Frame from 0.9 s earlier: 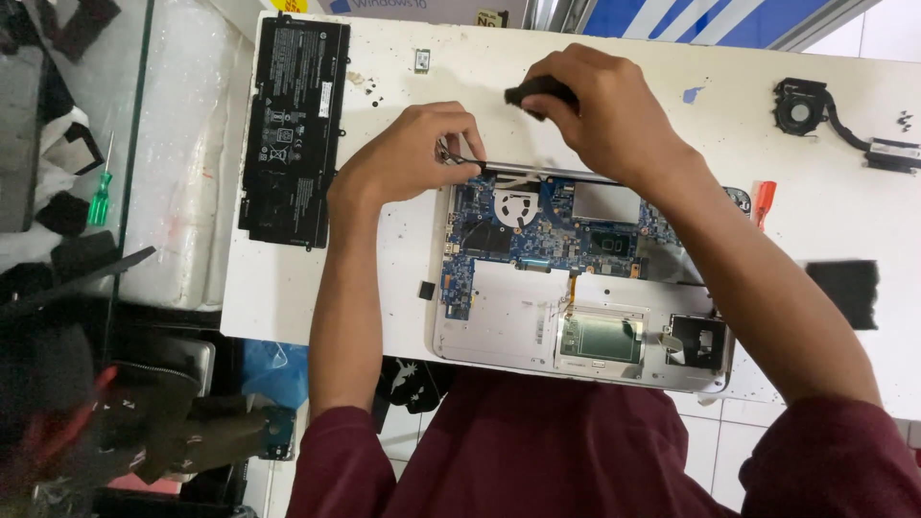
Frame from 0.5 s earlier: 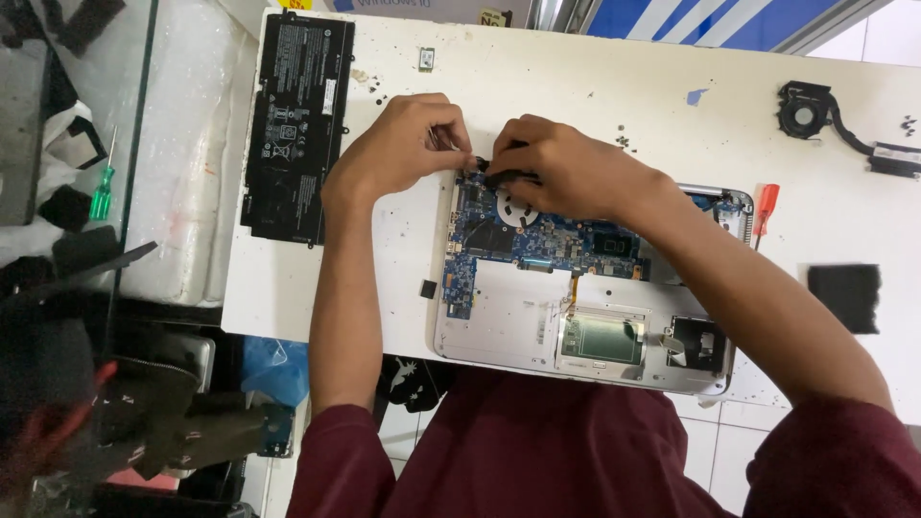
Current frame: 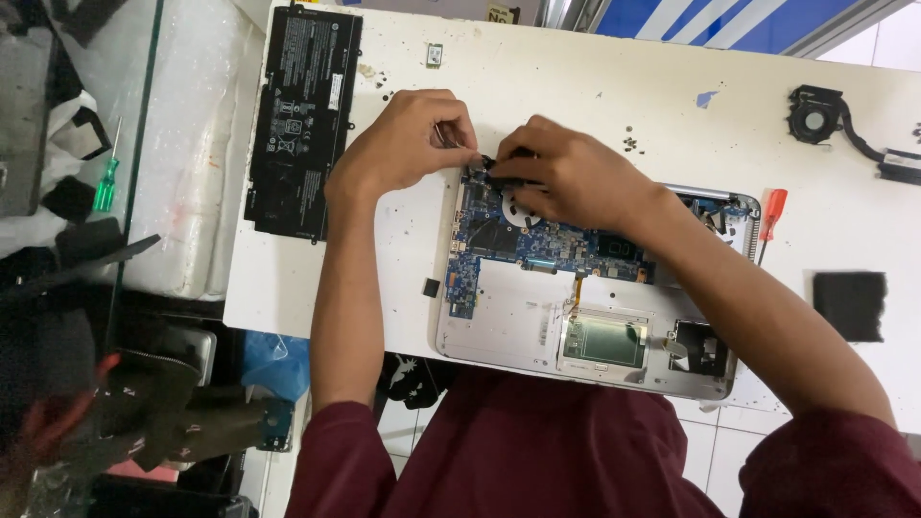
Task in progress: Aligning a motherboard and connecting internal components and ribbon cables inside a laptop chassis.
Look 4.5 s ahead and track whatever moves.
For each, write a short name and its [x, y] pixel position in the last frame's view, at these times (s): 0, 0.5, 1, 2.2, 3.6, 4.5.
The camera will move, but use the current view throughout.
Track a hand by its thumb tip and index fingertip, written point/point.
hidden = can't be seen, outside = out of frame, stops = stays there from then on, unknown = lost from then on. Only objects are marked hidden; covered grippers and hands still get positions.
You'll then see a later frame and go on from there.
black handheld brush: [509, 178] [494, 188] [475, 192] [882, 287] [803, 318] [803, 325]
bundle of thin black antenna wires: [448, 140] [452, 132] [458, 135] [474, 134] stops
left hand: [476, 160]/[468, 158] [478, 158]/[472, 151] [484, 160]/[485, 142] [490, 262]/[464, 191] [479, 290]/[468, 227] [455, 286]/[466, 218]
right hand: [513, 195]/[500, 178] [502, 203]/[484, 185] [475, 220]/[463, 213] [887, 275]/[847, 266] [820, 321]/[779, 307] [815, 325]/[780, 310]

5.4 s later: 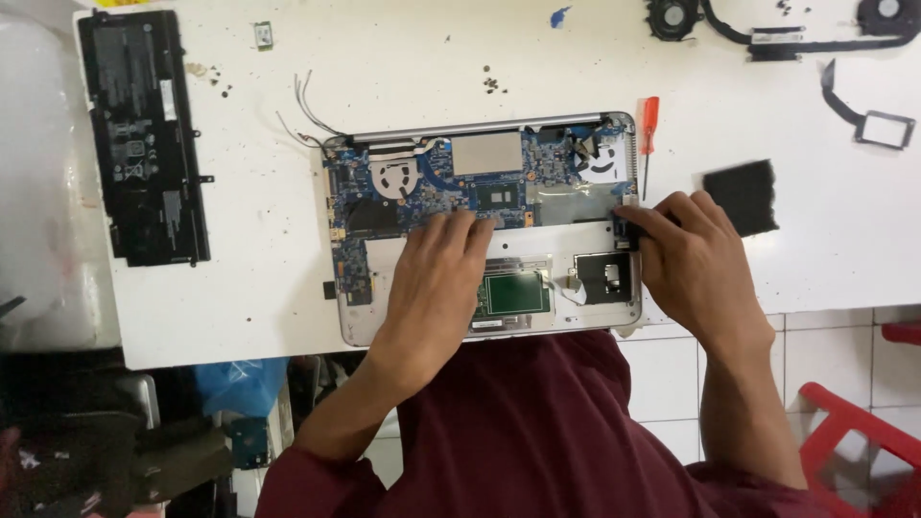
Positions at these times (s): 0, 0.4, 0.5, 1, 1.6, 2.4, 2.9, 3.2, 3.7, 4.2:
black handheld brush: [633, 230] [657, 234] [666, 220] [671, 227] [664, 281] [700, 221] [645, 179] [643, 159] [643, 146] [642, 144]
black display cable: [586, 145] [586, 145] [586, 145] [586, 145] [586, 145] [586, 145] [589, 133] [592, 125] [589, 107] [580, 150]
left hand: [456, 262]/[487, 222] [518, 251]/[548, 219] [522, 251]/[549, 221] [524, 248]/[550, 216] [586, 256]/[612, 238] [586, 258]/[625, 243] [554, 187]/[600, 169] [559, 145]/[567, 132] [558, 141]/[573, 118] [520, 138]/[538, 114]
right hand: [655, 228]/[624, 205] [671, 220]/[638, 203] [681, 211]/[643, 189] [681, 221]/[640, 201] [673, 271]/[635, 248] [712, 227]/[666, 200] [641, 185]/[626, 158] [639, 163]/[629, 136] [635, 159]/[629, 133] [630, 151]/[630, 126]

